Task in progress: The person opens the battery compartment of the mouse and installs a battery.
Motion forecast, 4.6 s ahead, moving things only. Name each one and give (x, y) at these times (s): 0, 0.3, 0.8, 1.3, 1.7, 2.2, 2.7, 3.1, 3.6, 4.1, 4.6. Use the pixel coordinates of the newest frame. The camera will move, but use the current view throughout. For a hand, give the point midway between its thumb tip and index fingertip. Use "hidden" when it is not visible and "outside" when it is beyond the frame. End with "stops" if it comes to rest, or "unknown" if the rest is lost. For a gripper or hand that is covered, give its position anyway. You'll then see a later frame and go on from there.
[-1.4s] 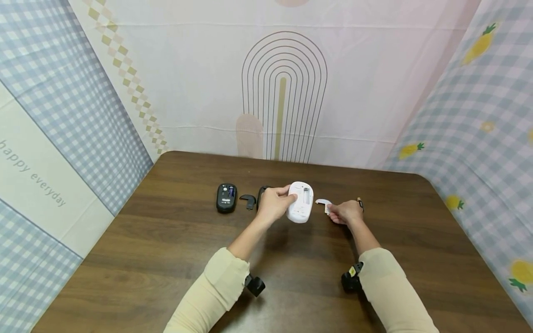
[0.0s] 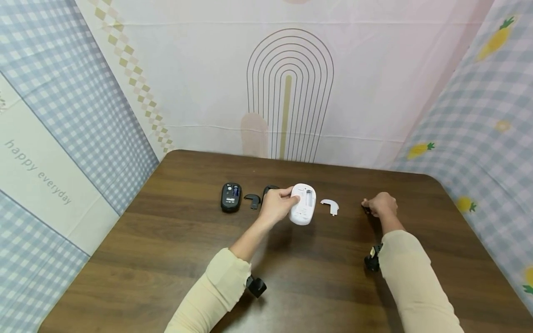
black and gold AA battery: (366, 208) (365, 209) (355, 199) (341, 187) (331, 184) (318, 189) (312, 194) stops
right hand: (367, 206) (366, 206) (357, 200) (344, 185) (332, 183) (322, 187) (317, 192) (316, 195) (315, 196) (317, 187) (315, 190)

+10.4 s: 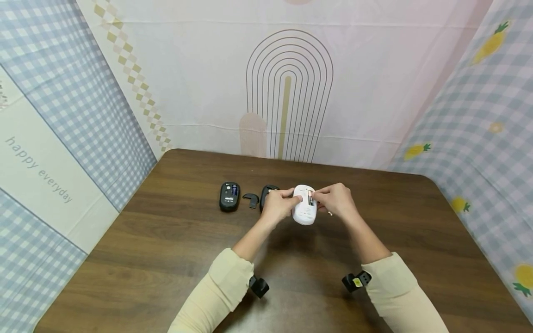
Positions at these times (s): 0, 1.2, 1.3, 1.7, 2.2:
left hand: (301, 193) (290, 197) (291, 196) (292, 196) (280, 194)

